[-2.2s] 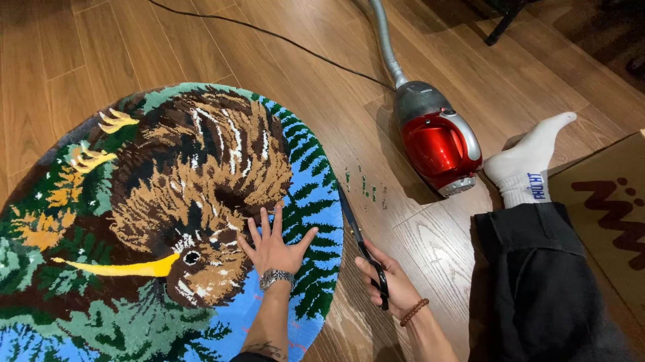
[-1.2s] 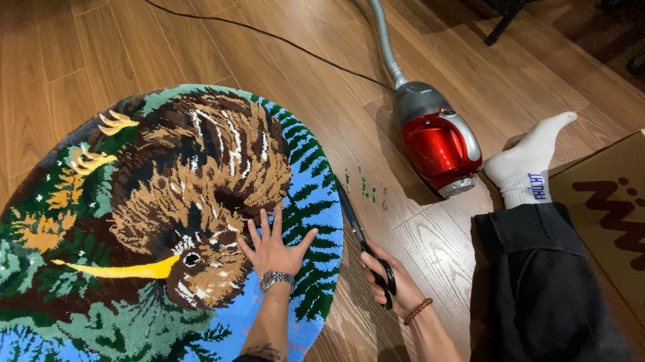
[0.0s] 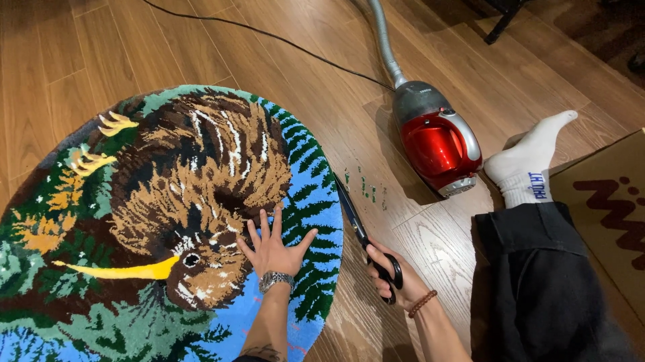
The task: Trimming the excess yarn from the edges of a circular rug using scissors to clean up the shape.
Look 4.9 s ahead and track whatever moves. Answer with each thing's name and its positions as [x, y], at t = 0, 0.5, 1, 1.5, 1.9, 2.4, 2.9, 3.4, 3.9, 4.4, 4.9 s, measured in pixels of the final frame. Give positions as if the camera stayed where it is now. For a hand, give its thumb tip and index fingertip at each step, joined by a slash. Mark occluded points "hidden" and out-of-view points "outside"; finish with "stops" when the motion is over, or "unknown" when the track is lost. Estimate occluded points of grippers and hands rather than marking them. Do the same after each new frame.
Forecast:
black-handled scissors: [364, 239] [364, 235] [364, 232] [365, 231] [363, 232] [362, 229] [360, 228] [361, 228] [359, 226] [363, 224] [351, 235]
right hand: [373, 245]/[363, 240] [371, 242]/[362, 235] [371, 240]/[363, 232] [375, 235]/[360, 235] [373, 239]/[362, 234] [367, 237]/[360, 228] [366, 235]/[359, 229] [363, 237]/[365, 229] [357, 236]/[362, 226] [358, 241]/[368, 228] [337, 261]/[361, 241]

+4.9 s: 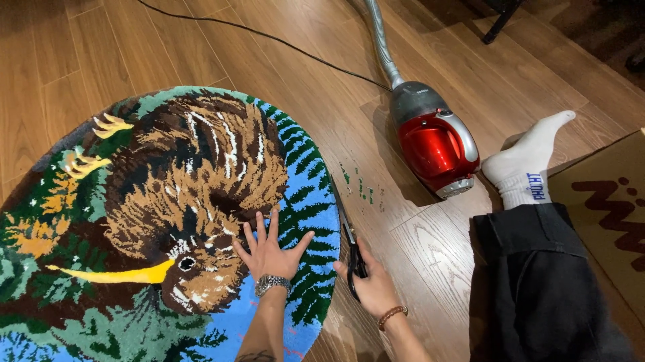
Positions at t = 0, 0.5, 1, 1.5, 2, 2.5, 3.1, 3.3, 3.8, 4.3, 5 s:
black-handled scissors: [350, 236] [349, 237] [352, 235] [351, 236] [354, 235] [355, 232] [353, 227] [353, 226] [366, 224] [370, 249] [376, 272]
left hand: [315, 234]/[275, 211] [315, 233]/[274, 211] [314, 233]/[274, 210] [315, 233]/[275, 210] [315, 233]/[275, 210] [315, 234]/[274, 210] [315, 234]/[275, 210] [315, 233]/[274, 211] [312, 230]/[273, 209] [303, 231]/[274, 209] [326, 256]/[317, 227]
right hand: [335, 262]/[359, 242] [335, 265]/[360, 240] [341, 262]/[362, 242] [340, 255]/[359, 233] [347, 252]/[359, 235] [352, 250]/[362, 233] [349, 244]/[356, 226] [352, 242]/[357, 227] [358, 240]/[371, 226] [369, 270]/[374, 248] [379, 302]/[382, 280]

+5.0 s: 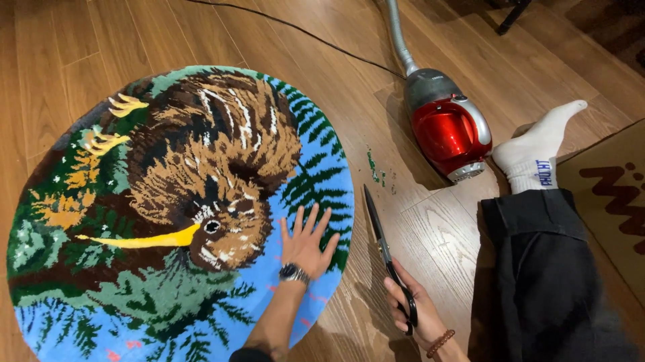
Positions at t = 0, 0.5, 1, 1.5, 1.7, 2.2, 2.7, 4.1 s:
black-handled scissors: [385, 252] [375, 268] [370, 269] [364, 265] [361, 263] [355, 262] [354, 262] [355, 253]
left hand: [338, 236]/[328, 209] [333, 200]/[323, 180] [336, 193]/[326, 175] stops
right hand: [388, 279]/[390, 261] [377, 298]/[382, 274] [375, 293]/[375, 277] [370, 285]/[370, 273] [360, 287]/[364, 269] [346, 285]/[358, 267] [345, 285]/[359, 266] [348, 276]/[361, 259]

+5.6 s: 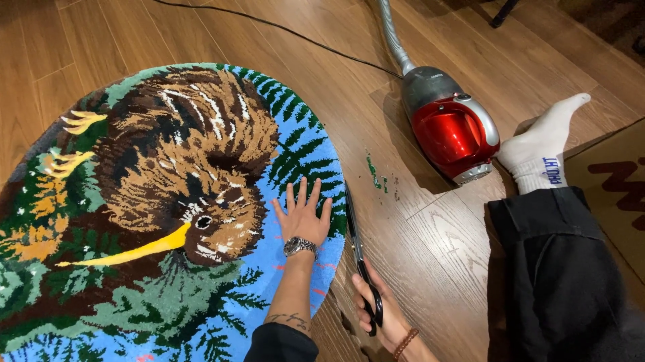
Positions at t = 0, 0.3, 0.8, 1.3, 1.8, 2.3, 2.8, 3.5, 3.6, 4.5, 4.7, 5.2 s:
black-handled scissors: [359, 253] [358, 250] [358, 247] [359, 245] [359, 242] [361, 235] [362, 233] [360, 229] [360, 230] [361, 226] stops
right hand: [356, 275]/[364, 260] [353, 273]/[362, 256] [354, 269]/[362, 254] [355, 264]/[361, 249] [355, 261]/[361, 244] [357, 255]/[362, 238] [361, 251]/[363, 237] [357, 246]/[362, 232] [355, 248]/[362, 231] [361, 240]/[364, 229] stops

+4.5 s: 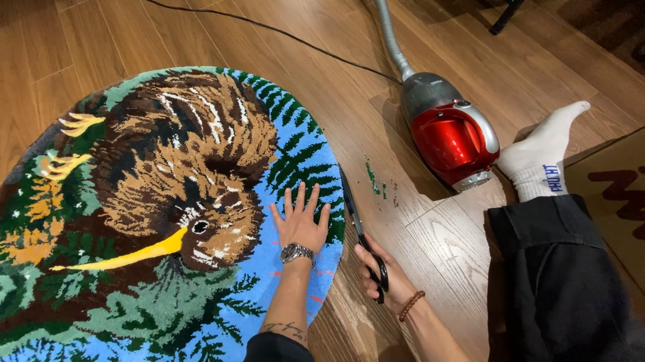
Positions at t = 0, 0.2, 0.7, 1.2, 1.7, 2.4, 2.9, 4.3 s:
black-handled scissors: [360, 231] [360, 229] [362, 230] [359, 226] [359, 222] [359, 219] [363, 218] [367, 233]
right hand: [360, 246]/[363, 234] [360, 243]/[363, 232] [364, 244]/[363, 232] [354, 244]/[364, 226] [357, 241]/[364, 225] [354, 239]/[362, 219] [367, 230]/[363, 219] [367, 255]/[371, 230]

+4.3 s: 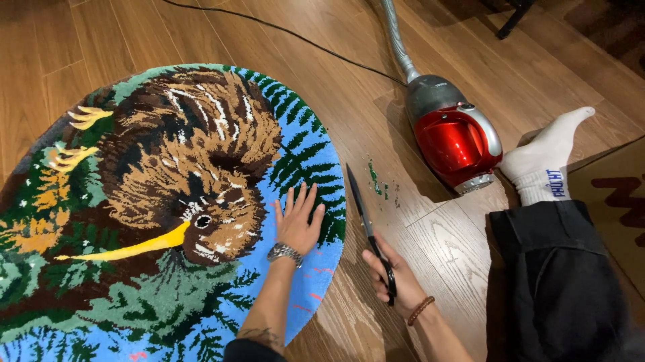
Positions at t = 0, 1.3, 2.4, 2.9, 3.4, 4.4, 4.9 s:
black-handled scissors: [368, 231] [384, 249] [355, 238] [357, 235] [358, 230] [357, 222] [357, 220]
round kiwi bird rug: [166, 213] [159, 218] [167, 230] stops
left hand: [322, 205]/[314, 185] [295, 246]/[265, 219] [309, 256]/[275, 233] [310, 257]/[275, 233] unknown
right hand: [367, 252]/[372, 228] [374, 276]/[390, 253] [343, 265]/[364, 240] [346, 258]/[366, 235] [348, 254]/[367, 232] [347, 243]/[363, 221] [346, 241]/[362, 220]

